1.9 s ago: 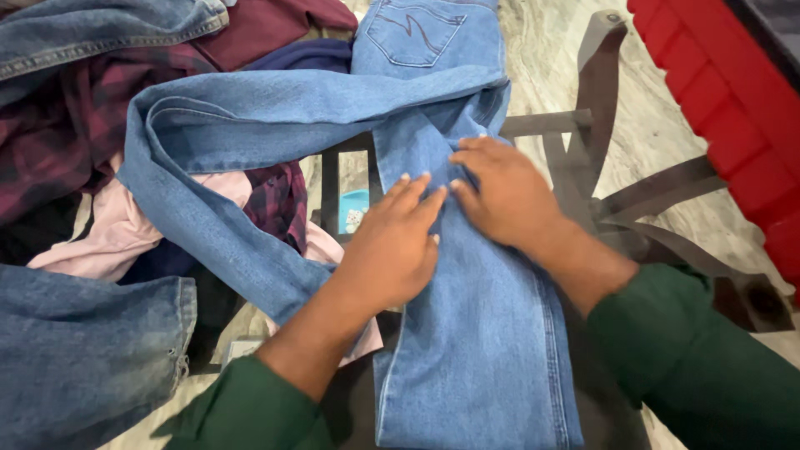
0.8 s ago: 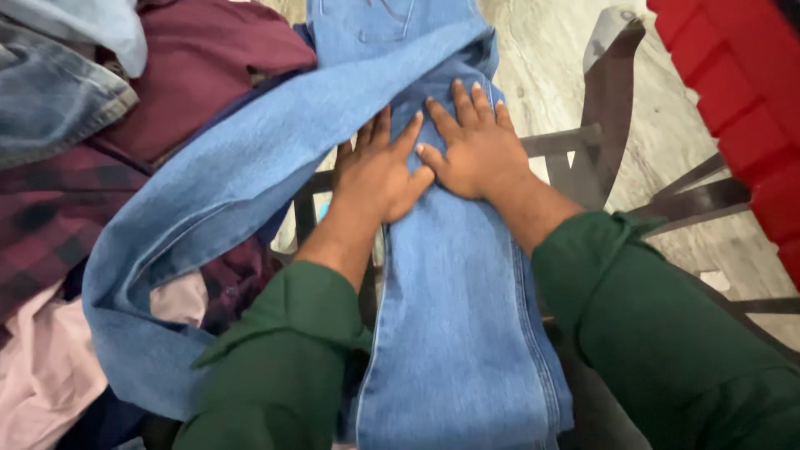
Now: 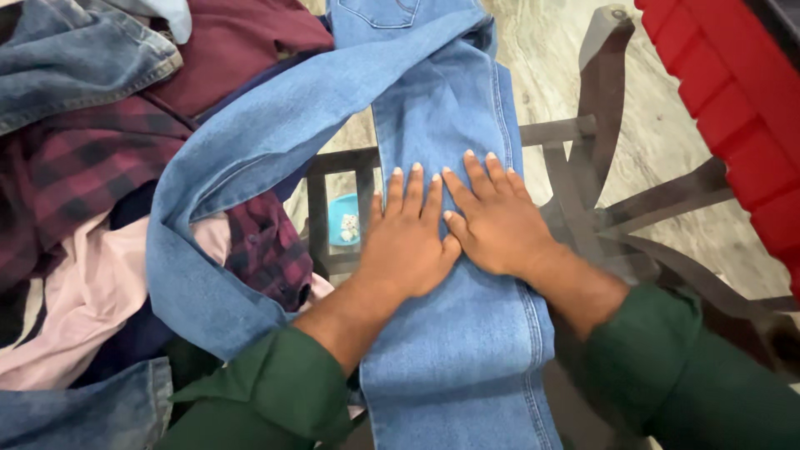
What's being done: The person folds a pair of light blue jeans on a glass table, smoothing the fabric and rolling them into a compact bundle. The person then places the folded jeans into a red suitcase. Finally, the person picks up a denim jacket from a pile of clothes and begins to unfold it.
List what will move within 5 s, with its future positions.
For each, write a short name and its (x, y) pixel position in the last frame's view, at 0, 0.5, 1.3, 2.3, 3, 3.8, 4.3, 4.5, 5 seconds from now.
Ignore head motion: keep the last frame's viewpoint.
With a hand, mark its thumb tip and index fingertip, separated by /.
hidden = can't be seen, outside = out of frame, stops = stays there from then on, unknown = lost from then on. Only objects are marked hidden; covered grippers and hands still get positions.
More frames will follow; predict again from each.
light blue jeans: (444, 175) (447, 186) (438, 232) (436, 262) (437, 264) (445, 260) (451, 262) (447, 267) (449, 276)
left hand: (452, 236)/(433, 179) (450, 205)/(435, 156) outside/(502, 406) (314, 423)/(327, 393) (405, 272)/(380, 242) (391, 274)/(397, 256) (387, 283)/(386, 251) (374, 302)/(388, 262) (393, 356)/(411, 314)
right hand: (448, 218)/(447, 168) (443, 183)/(447, 141) (408, 273)/(417, 207) (451, 237)/(440, 209) (459, 269)/(437, 239) (515, 206)/(502, 196) (513, 208)/(501, 212) (511, 214)/(513, 209) (525, 196)/(507, 198)

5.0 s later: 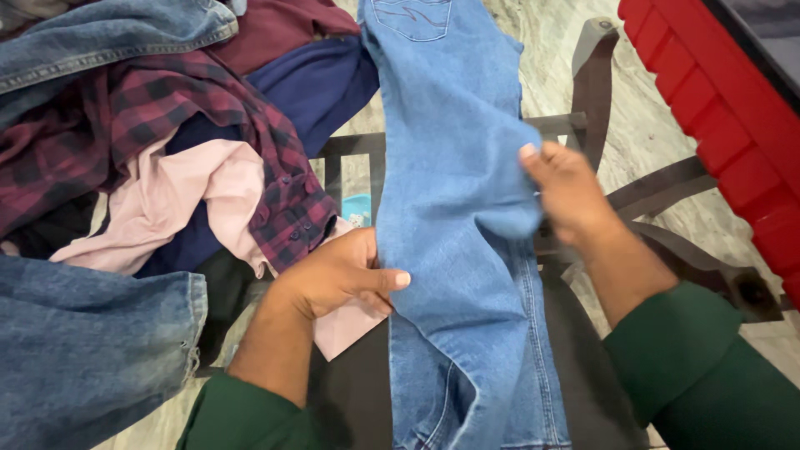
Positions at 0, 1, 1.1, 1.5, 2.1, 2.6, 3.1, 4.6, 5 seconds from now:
left hand: (408, 265)/(423, 242) (385, 267)/(406, 214) (382, 273)/(406, 218) (391, 270)/(407, 217) (406, 267)/(427, 225) (426, 259)/(419, 199) (423, 275)/(427, 217) (406, 391)/(419, 333) (365, 358)/(399, 320)
right hand: (523, 149)/(507, 154) (550, 231)/(499, 195) (568, 258)/(499, 210) (571, 320)/(498, 283) (506, 196)/(484, 184) (490, 251)/(486, 248) (518, 313)/(489, 275) (528, 379)/(545, 254) (551, 319)/(520, 261)

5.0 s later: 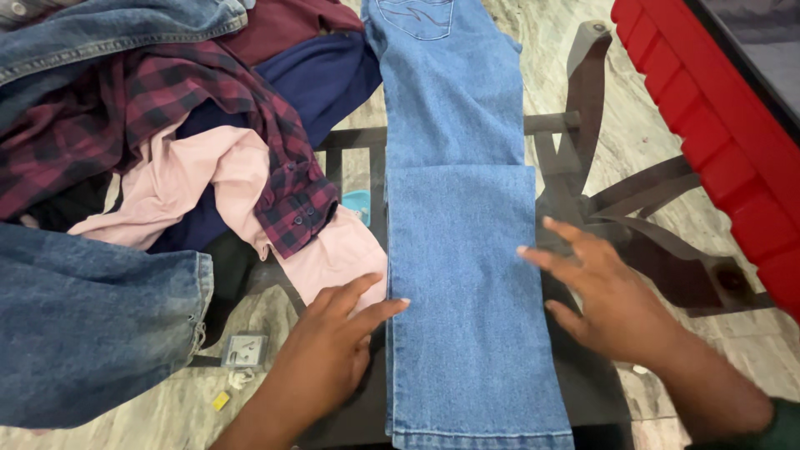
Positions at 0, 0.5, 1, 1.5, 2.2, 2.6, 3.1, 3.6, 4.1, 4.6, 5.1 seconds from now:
light blue jeans: (460, 212) (461, 212) (454, 222) (457, 229) (455, 228) (462, 220) (478, 225) (497, 235) (493, 259) (497, 286) (506, 315)
left hand: (368, 340)/(403, 303) (399, 325)/(414, 315) (414, 413)/(437, 406) (425, 431)/(443, 429) (403, 203)/(376, 184) (414, 215)/(389, 177) (422, 353)/(416, 300) (433, 200)/(397, 160) (416, 270)/(406, 236) (433, 240)/(412, 177) (417, 347)/(460, 327)
right hand: (548, 307)/(519, 251) (527, 305)/(499, 293) (559, 388)/(546, 392) (495, 229)/(491, 180) (500, 187)/(529, 152) (506, 204)/(517, 170) (553, 323)/(540, 312) (541, 162)/(569, 126) (555, 230)/(554, 206) (530, 259)/(516, 175) (618, 322)/(587, 305)

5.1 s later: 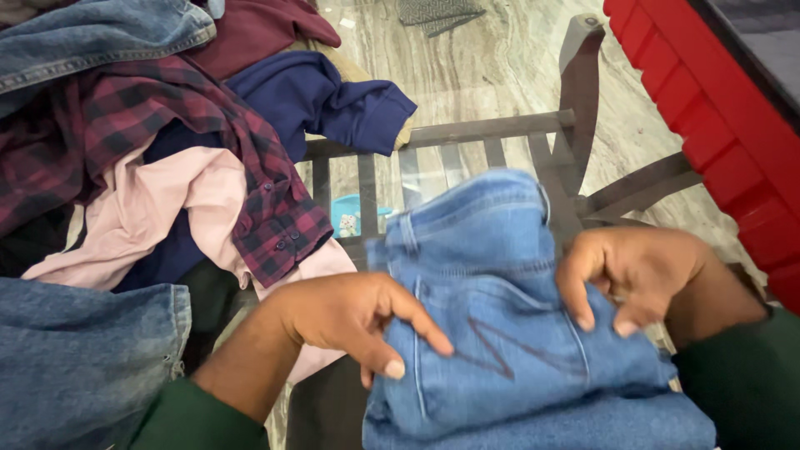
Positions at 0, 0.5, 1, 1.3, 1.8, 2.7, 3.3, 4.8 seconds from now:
light blue jeans: (500, 331) (495, 335) (443, 215) (434, 198) (430, 187) (448, 176) (446, 172) (441, 188)
left hand: (403, 373)/(451, 347) (402, 395)/(449, 377) unknown
right hand: (619, 338)/(585, 318) (617, 356)/(590, 337) (558, 70)/(601, 10) (453, 225)/(461, 179) (439, 235)/(441, 187) (459, 150)/(461, 128) (530, 206)/(513, 160) (528, 262)/(488, 260)

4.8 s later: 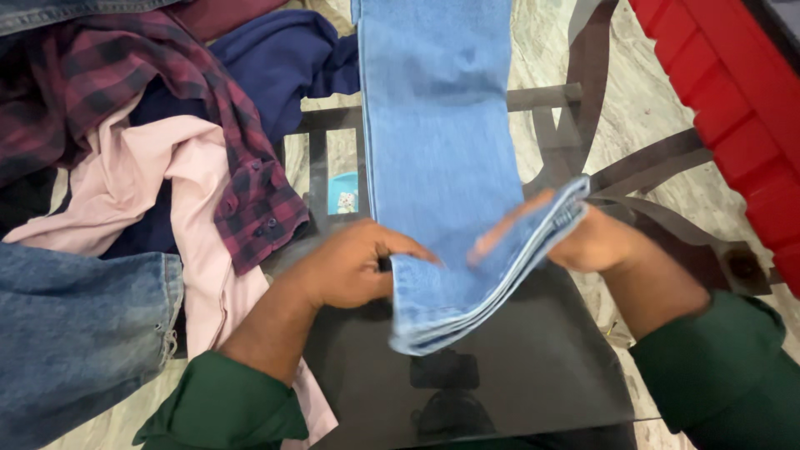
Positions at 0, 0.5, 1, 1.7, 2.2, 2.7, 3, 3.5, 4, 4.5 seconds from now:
light blue jeans: (444, 169) (449, 176) (450, 168) (450, 168) (448, 174) (446, 174) (445, 174) (445, 151) (449, 131) (451, 125)
left hand: (418, 285)/(444, 259) (410, 313)/(431, 320) (409, 219)/(416, 194) (410, 220)/(397, 206) (409, 239)/(390, 232) (420, 285)/(425, 256) (377, 358)/(424, 269) (405, 261)/(407, 248) (400, 207)/(394, 174) (408, 198)/(367, 139)
right hand: (533, 249)/(490, 245) (563, 310)/(553, 313) (523, 203)/(493, 182) (495, 209)/(498, 194) (495, 226)/(502, 219) (476, 269)/(466, 253) (476, 256)/(468, 242) (539, 208)/(474, 232) (512, 198)/(506, 174) (513, 178)/(541, 140)

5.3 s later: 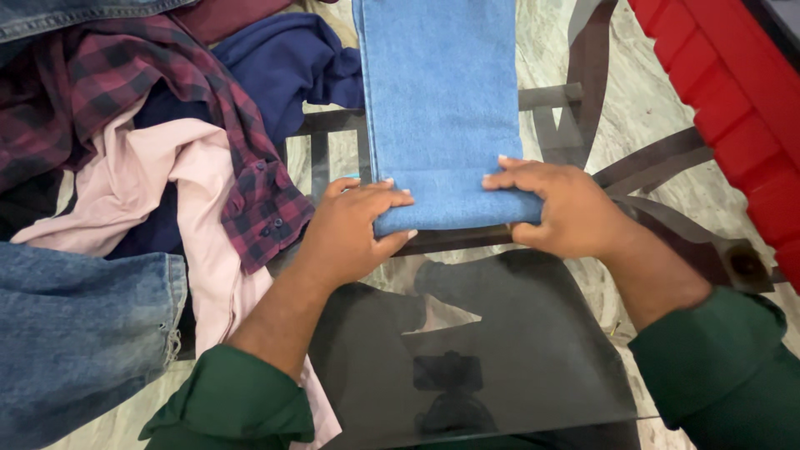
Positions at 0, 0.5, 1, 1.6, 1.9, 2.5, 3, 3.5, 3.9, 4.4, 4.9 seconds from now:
light blue jeans: (444, 119) (449, 150) (451, 143) (448, 150) (452, 169) (460, 193) (459, 191) (462, 175) (457, 189) (471, 182) (457, 182)
left hand: (411, 240)/(410, 203) (418, 237)/(420, 233) (412, 216)/(409, 193) (421, 238)/(408, 227) (429, 270)/(396, 282) (416, 220)/(409, 193) (385, 107)/(361, 101) (376, 79)/(360, 80) (467, 189)/(442, 135) (478, 199)/(463, 144) (509, 205)/(504, 143)
right hand: (518, 233)/(489, 185) (531, 240)/(499, 218) (508, 206)/(507, 197) (501, 227)/(496, 215) (508, 262)/(498, 256) (520, 179)/(520, 180) (533, 114)/(557, 90) (523, 129)/(535, 122) (520, 120)/(557, 99) (531, 132)/(537, 133) (507, 167)/(508, 147)

